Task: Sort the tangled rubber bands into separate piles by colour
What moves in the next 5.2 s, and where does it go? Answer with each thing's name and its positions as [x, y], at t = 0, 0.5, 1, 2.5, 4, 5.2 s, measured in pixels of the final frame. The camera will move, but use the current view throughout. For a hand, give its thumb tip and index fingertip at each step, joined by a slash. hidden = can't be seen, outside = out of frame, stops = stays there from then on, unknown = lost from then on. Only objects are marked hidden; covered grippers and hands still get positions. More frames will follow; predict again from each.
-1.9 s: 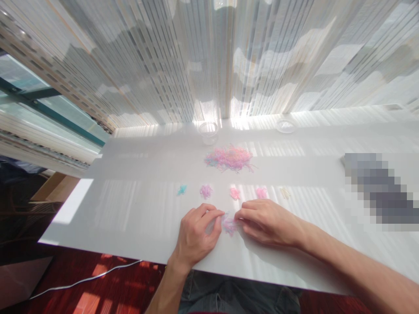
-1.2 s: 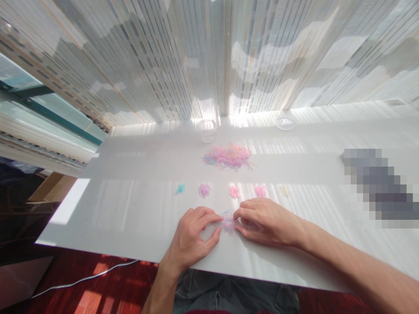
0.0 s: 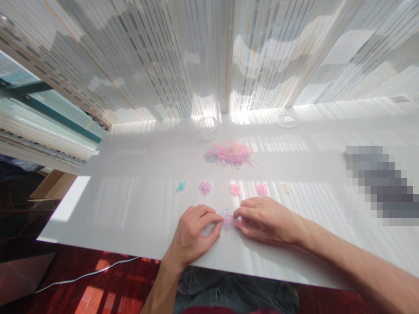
left hand: [218, 221]/[223, 222] [217, 222]/[222, 224] [221, 221]/[226, 221] [223, 221]/[227, 219] [224, 220]/[230, 216] [224, 222]/[227, 223]

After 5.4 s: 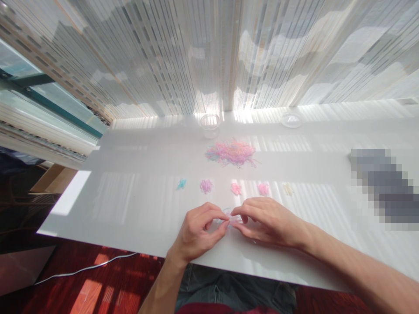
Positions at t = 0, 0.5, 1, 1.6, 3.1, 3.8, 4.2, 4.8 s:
yellow rubber band: hidden hidden hidden [235, 217] [283, 182] [285, 188] [289, 191] [289, 190]
right hand: [236, 220]/[234, 219] [239, 218]/[237, 222] [240, 217]/[238, 221] [241, 216]/[238, 219] [283, 178]/[289, 182] [285, 185]/[293, 190] [284, 199]/[285, 188] [290, 192]/[287, 189]

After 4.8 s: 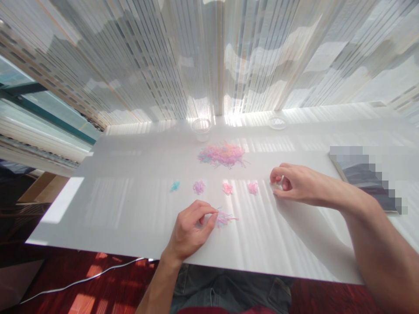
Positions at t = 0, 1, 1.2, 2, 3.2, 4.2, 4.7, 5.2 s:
right hand: [277, 189]/[275, 187] [275, 184]/[276, 187] [278, 181]/[280, 187] [274, 185]/[282, 188] [235, 216]/[232, 219] [224, 222]/[226, 224] [226, 223]/[228, 224] [226, 221]/[222, 222]

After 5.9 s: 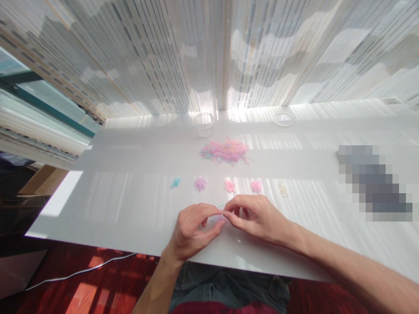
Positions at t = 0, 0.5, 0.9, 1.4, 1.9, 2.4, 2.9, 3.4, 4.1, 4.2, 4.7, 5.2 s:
teal rubber band: [222, 212] [220, 209] [219, 208] [172, 181] [172, 182] hidden hidden hidden hidden hidden hidden hidden
left hand: [221, 218]/[222, 215] [218, 214]/[219, 213] [215, 214]/[217, 214] [167, 185]/[168, 183] [169, 187]/[167, 181] [172, 189]/[172, 183] [172, 188]/[172, 182] [191, 203]/[194, 197] [221, 216]/[224, 211] [222, 216]/[224, 212] stops
right hand: [226, 215]/[226, 218] [228, 214]/[227, 219] [230, 212]/[228, 217] [233, 206]/[231, 212] [234, 204]/[232, 209] [235, 204]/[234, 209] [235, 203]/[234, 209] [238, 211]/[233, 211] [234, 214]/[231, 217] stops

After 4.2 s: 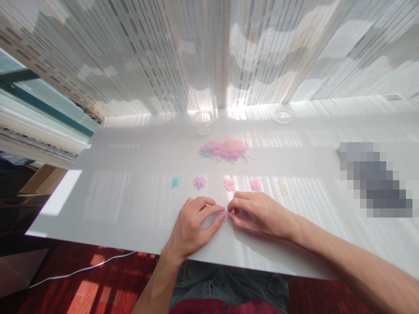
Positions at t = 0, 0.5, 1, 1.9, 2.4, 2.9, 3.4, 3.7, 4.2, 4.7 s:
yellow rubber band: hidden hidden hidden hidden hidden hidden hidden [225, 213] [239, 193] [288, 184]
left hand: [221, 215]/[223, 210] [218, 214]/[222, 212] [219, 214]/[222, 213] [218, 215]/[221, 216] [219, 216]/[220, 216] [218, 216]/[220, 217] [218, 215]/[220, 217] [219, 216]/[224, 213] [213, 211]/[215, 212] [213, 212]/[216, 214]
right hand: [233, 213]/[230, 215] [234, 213]/[230, 215] [230, 214]/[228, 215] [229, 216]/[227, 216] [230, 215]/[228, 217] [230, 216]/[228, 217] [231, 213]/[229, 216] [231, 214]/[227, 216] [244, 194]/[241, 197] [292, 183]/[291, 187]

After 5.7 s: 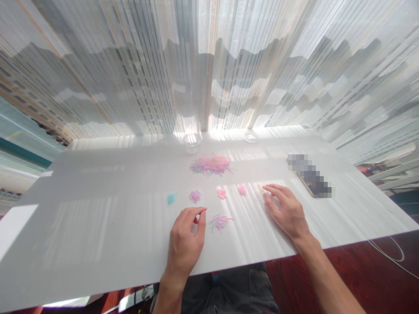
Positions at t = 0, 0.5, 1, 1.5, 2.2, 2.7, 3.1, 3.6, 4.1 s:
left hand: [202, 215]/[206, 212] [210, 221]/[213, 221] [211, 220]/[213, 221] [211, 225]/[215, 226] stops
right hand: [267, 195]/[263, 189] [228, 220]/[224, 219] [230, 221]/[226, 220] [226, 226]/[221, 217] [225, 225]/[220, 222] [225, 224]/[221, 223] stops

